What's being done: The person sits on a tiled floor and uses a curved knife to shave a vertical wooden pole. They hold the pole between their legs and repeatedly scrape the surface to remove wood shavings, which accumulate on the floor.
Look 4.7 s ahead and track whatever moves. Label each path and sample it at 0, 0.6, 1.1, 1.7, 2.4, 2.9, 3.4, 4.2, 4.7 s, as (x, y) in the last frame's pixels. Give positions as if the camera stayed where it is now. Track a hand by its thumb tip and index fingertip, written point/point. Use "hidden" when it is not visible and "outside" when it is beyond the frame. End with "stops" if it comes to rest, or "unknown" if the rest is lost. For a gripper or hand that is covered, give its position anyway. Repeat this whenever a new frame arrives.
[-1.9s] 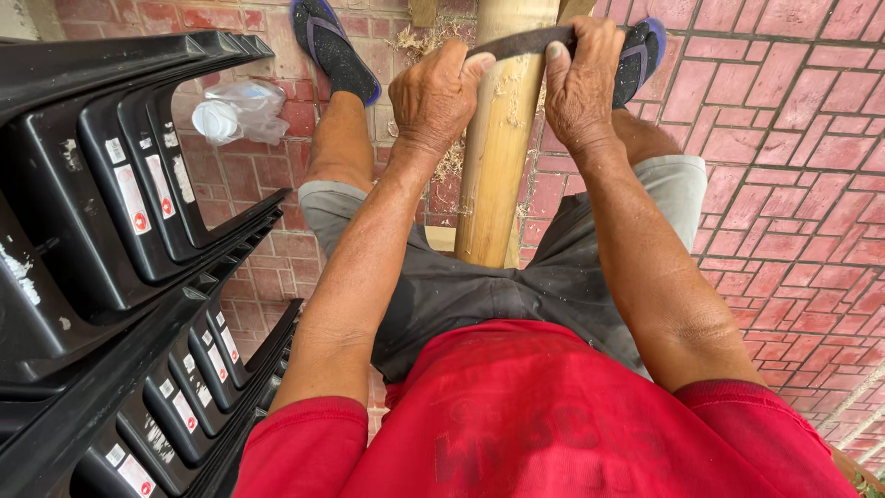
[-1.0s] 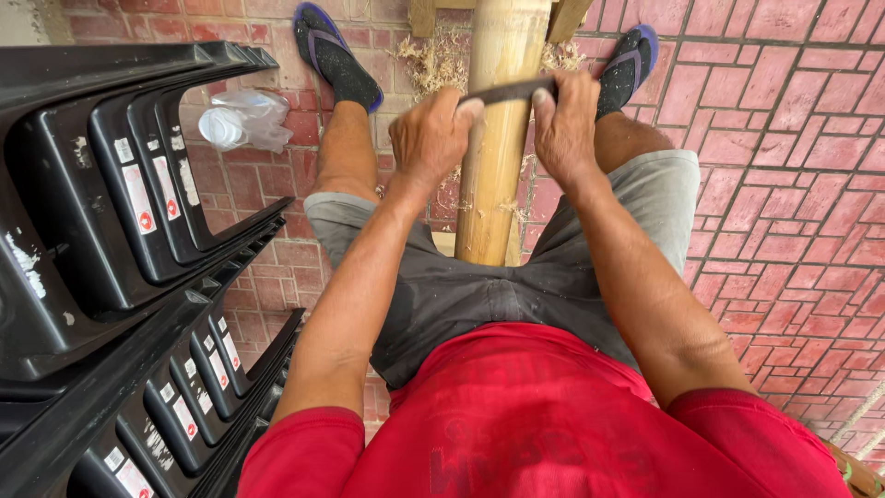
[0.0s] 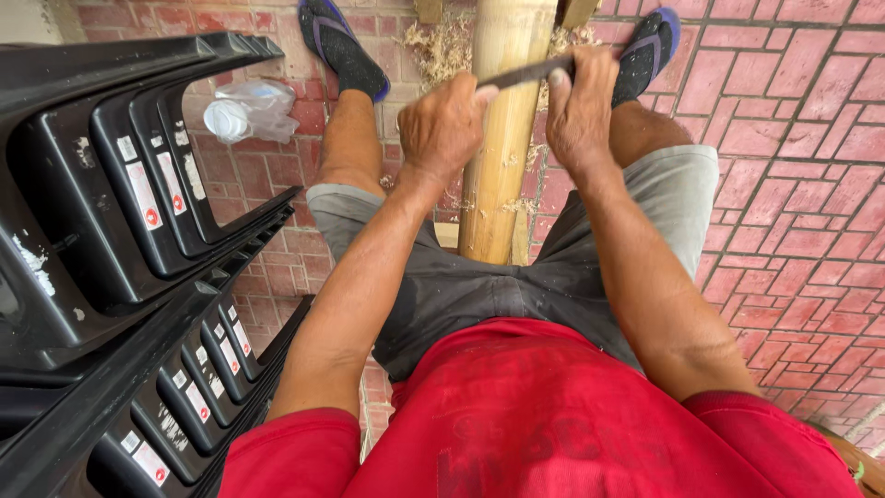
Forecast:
curved dark metal knife: (526, 73) (531, 28) (517, 170) (528, 18) outside (527, 28) outside outside (520, 55)
left hand: (488, 100)/(465, 110) (500, 51)/(470, 63) (488, 180)/(467, 186) (493, 45)/(464, 59) (485, 31)/(463, 53) (498, 16)/(471, 34) (490, 19)/(464, 36) (487, 14)/(470, 37) (486, 55)/(463, 67)
right hand: (556, 81)/(566, 67) (560, 34)/(572, 15) (544, 165)/(559, 148) (559, 27)/(576, 6) (557, 28)/(574, 4) (565, 12)/outside (560, 15)/outside outside (558, 45)/(574, 22)

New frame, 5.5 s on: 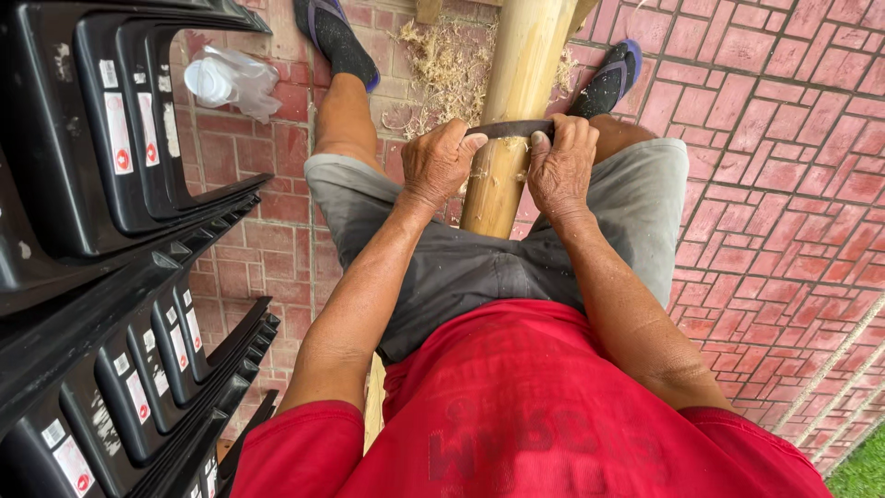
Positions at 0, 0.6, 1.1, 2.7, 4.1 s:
curved dark metal knife: (510, 129) (516, 124) hidden outside outside
left hand: (484, 134)/(460, 141) (494, 124)/(469, 126) (503, 7)/(485, 9) outside (507, 10)/(482, 16)
right hand: (538, 133)/(551, 114) (540, 140)/(552, 126) (564, 12)/outside outside (564, 17)/outside

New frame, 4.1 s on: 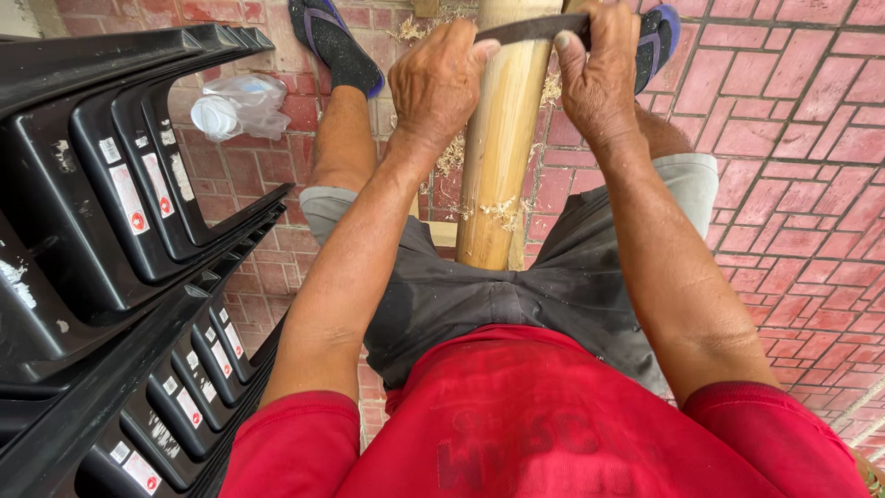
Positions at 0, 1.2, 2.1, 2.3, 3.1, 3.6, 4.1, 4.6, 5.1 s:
curved dark metal knife: (531, 28) (528, 22) (518, 70) (498, 184) (527, 25) (521, 51) (514, 100) (521, 88) (490, 214)
left hand: (492, 49)/(466, 56) (495, 48)/(469, 51) (485, 88)/(461, 100) (473, 183)/(451, 187) (495, 39)/(468, 45) (485, 64)/(463, 77) (482, 88)/(460, 100) (486, 102)/(460, 110) (461, 225)/(443, 224)
right hand: (561, 44)/(576, 20) (555, 47)/(572, 26) (550, 82)/(565, 65) (525, 182)/(541, 168) (557, 32)/(574, 15) (545, 62)/(566, 39) (538, 81)/(564, 58) (544, 91)/(570, 72) (515, 222)/(533, 207)

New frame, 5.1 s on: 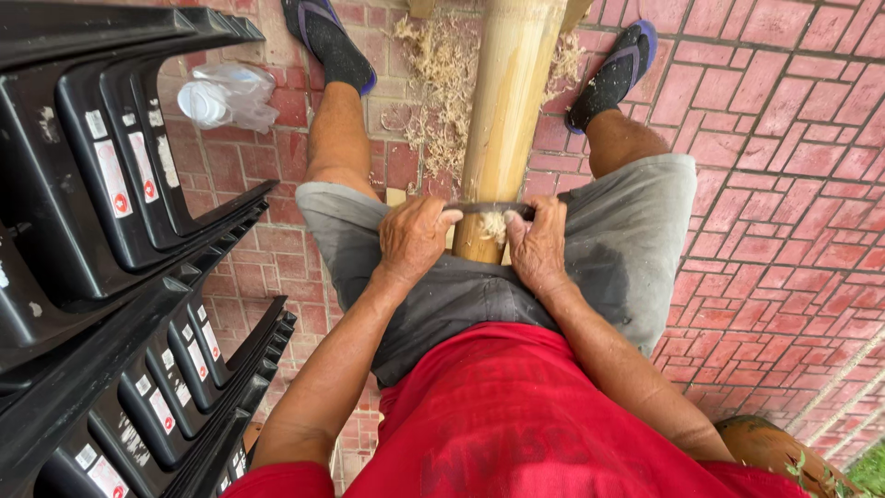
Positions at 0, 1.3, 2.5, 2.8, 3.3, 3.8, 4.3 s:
curved dark metal knife: (488, 208) (520, 85) (528, 7) outside (519, 47) (501, 129) (513, 64)
left hand: (460, 216)/(442, 215) (490, 86)/(466, 94) (491, 32)/(466, 44) (495, 25)/(470, 39) (484, 76)/(457, 87) (476, 127)/(451, 133) (482, 78)/(455, 86)
right hand: (511, 217)/(528, 203) (547, 81)/(564, 68) (556, 23)/(575, 8) (560, 16)/(575, 2) (541, 68)/(558, 53) (528, 120)/(546, 104) (538, 72)/(558, 51)

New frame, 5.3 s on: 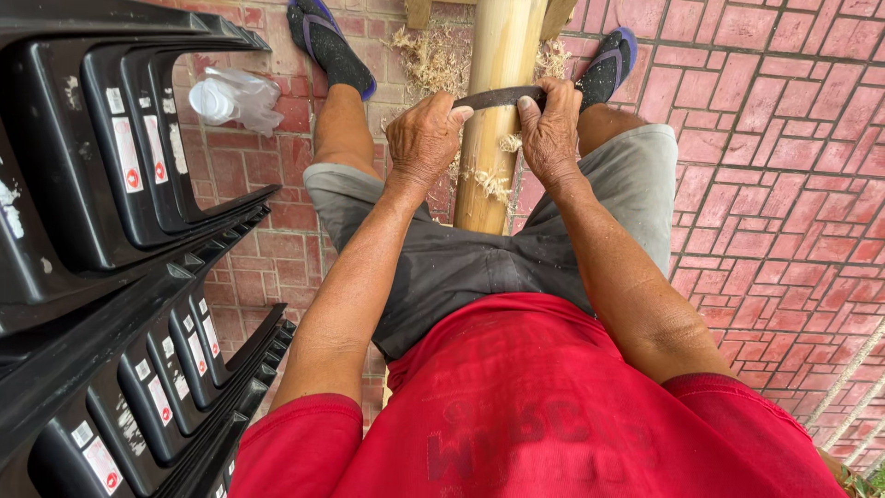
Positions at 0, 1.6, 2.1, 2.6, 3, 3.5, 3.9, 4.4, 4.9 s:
curved dark metal knife: (498, 97) (500, 174) (496, 161) (516, 139) (533, 120) (534, 83) (530, 59) (522, 90) (533, 64)
left hand: (472, 111)/(448, 118) (466, 195)/(449, 197) (462, 177)/(440, 179) unknown
right hand: (525, 101)/(540, 84) outside outside (623, 378)/(603, 392) (607, 215)/(595, 203) (563, 82)/(573, 73) (565, 46)/(575, 43) (552, 77)/(570, 64) (560, 69)/(572, 58)

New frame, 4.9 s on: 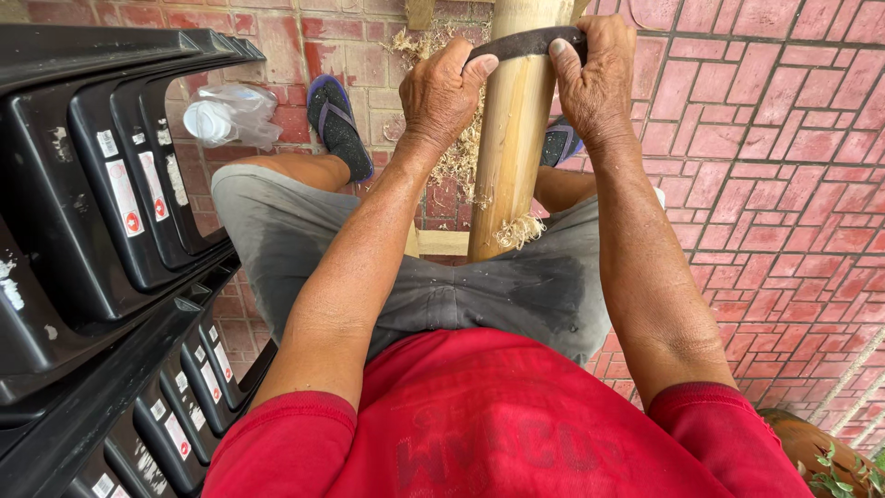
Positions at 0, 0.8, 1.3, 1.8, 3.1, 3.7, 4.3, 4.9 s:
curved dark metal knife: (526, 41) (516, 150) (507, 219) (533, 34) (539, 16) (536, 50) (516, 149) (514, 154)
left hand: (495, 63)/(471, 71) (485, 162)/(460, 170) (476, 226)/(456, 227) (496, 58)/(470, 74) (508, 31)/(480, 46) (500, 76)/(474, 92) (486, 158)/(460, 167) (486, 178)/(459, 186)
right hand: (556, 47)/(570, 34) (541, 155)/(559, 141) (531, 224)/(546, 206) (561, 46)/(582, 21) (568, 30)/(587, 1) (565, 72)/(582, 46) (541, 156)/(559, 133) (538, 172)/(555, 149)

